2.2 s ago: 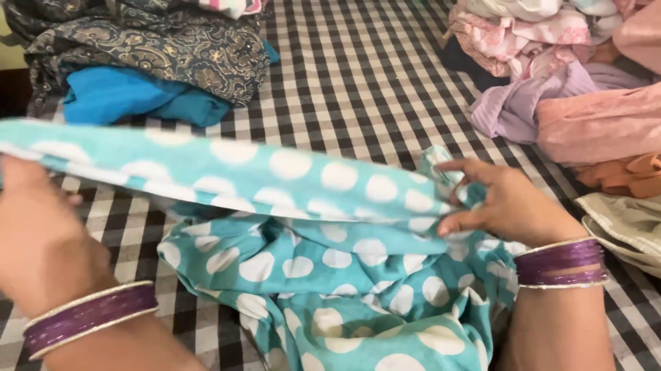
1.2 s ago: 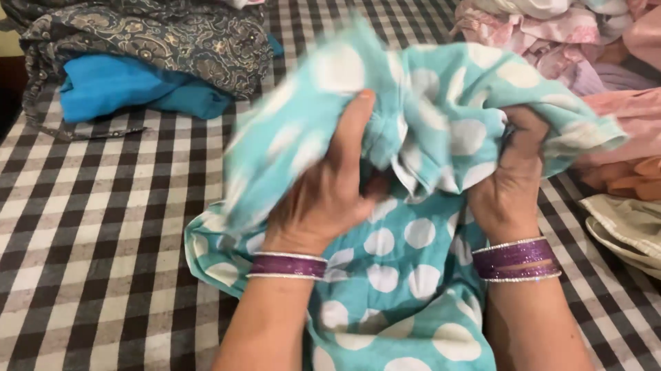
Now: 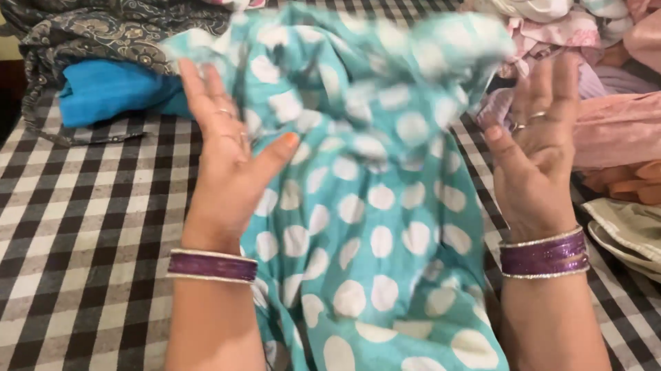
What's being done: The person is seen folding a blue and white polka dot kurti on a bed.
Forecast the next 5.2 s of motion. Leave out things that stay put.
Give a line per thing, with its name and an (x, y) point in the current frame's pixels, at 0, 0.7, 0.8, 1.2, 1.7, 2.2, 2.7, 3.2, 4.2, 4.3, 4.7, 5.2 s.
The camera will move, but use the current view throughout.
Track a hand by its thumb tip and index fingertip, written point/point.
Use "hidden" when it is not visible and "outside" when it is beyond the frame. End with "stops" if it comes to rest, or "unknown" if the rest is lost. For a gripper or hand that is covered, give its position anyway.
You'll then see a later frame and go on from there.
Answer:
blue and white polka dot kurti: (367, 196) (355, 207) (354, 207) (350, 210) (356, 214) (358, 217) (364, 240) (377, 268) (370, 165) (371, 159) (362, 183) (376, 226)
left hand: (284, 141)/(244, 72) (258, 205)/(242, 187) (244, 178)/(232, 173) (219, 167)/(166, 131) (255, 180)/(208, 153) (231, 209)/(232, 189) (282, 226)/(256, 207) (280, 227)/(255, 210) (272, 190)/(263, 172) (300, 218)/(293, 184) (325, 276)/(307, 241) (294, 307)/(292, 286)
right hand: (494, 132)/(549, 59) (446, 195)/(470, 198) (481, 162)/(481, 162) (453, 165)/(471, 151) (417, 219)/(436, 200) (431, 221)/(442, 224) (376, 226)/(388, 184) outside (420, 162)/(418, 162) (491, 139)/(477, 137) (415, 286)/(419, 231) (523, 260)/(526, 225)

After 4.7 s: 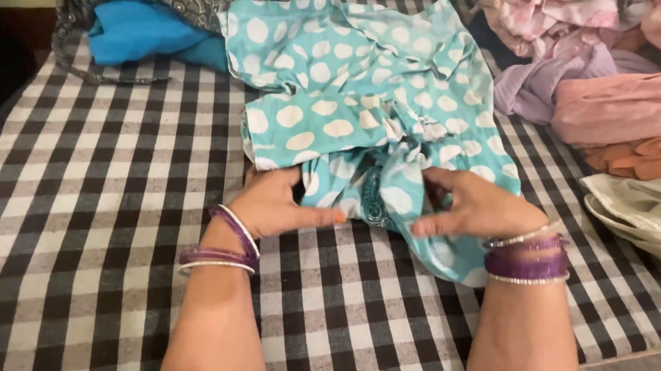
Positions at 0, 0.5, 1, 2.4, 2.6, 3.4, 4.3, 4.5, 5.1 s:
blue and white polka dot kurti: (377, 129) (385, 174) (375, 206) (364, 119) (362, 127) (371, 163) (369, 201) (373, 198) (367, 181)
left hand: (335, 206)/(321, 179) (304, 234)/(302, 220) (303, 228)/(282, 194) (295, 37)/outside (302, 143)/(264, 106) (224, 210)/(185, 192) (310, 137)/(268, 107) (313, 139)/(288, 108) (308, 71)/(297, 21)
right hand: (415, 226)/(424, 184) (517, 217)/(525, 189) (471, 225)/(495, 184) (484, 55)/(500, 28) (475, 134)/(490, 123) (545, 214)/(590, 207) (423, 140)/(457, 115) (402, 147)/(428, 118) (400, 146)/(422, 121)

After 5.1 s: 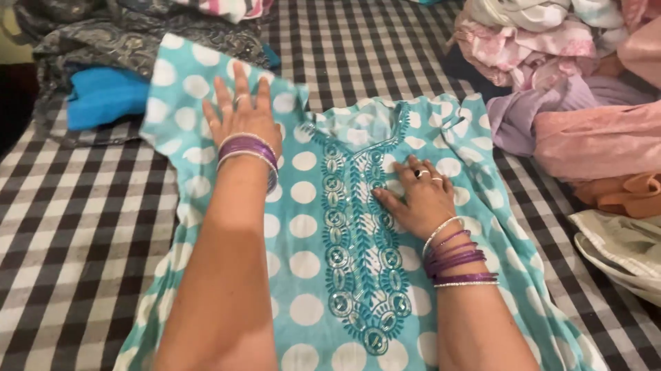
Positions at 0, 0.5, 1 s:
left hand: (275, 129)/(260, 82) (286, 168)/(251, 149) (294, 167)/(258, 144)
right hand: (376, 193)/(397, 164) (410, 181)/(444, 158) (469, 176)/(513, 159)

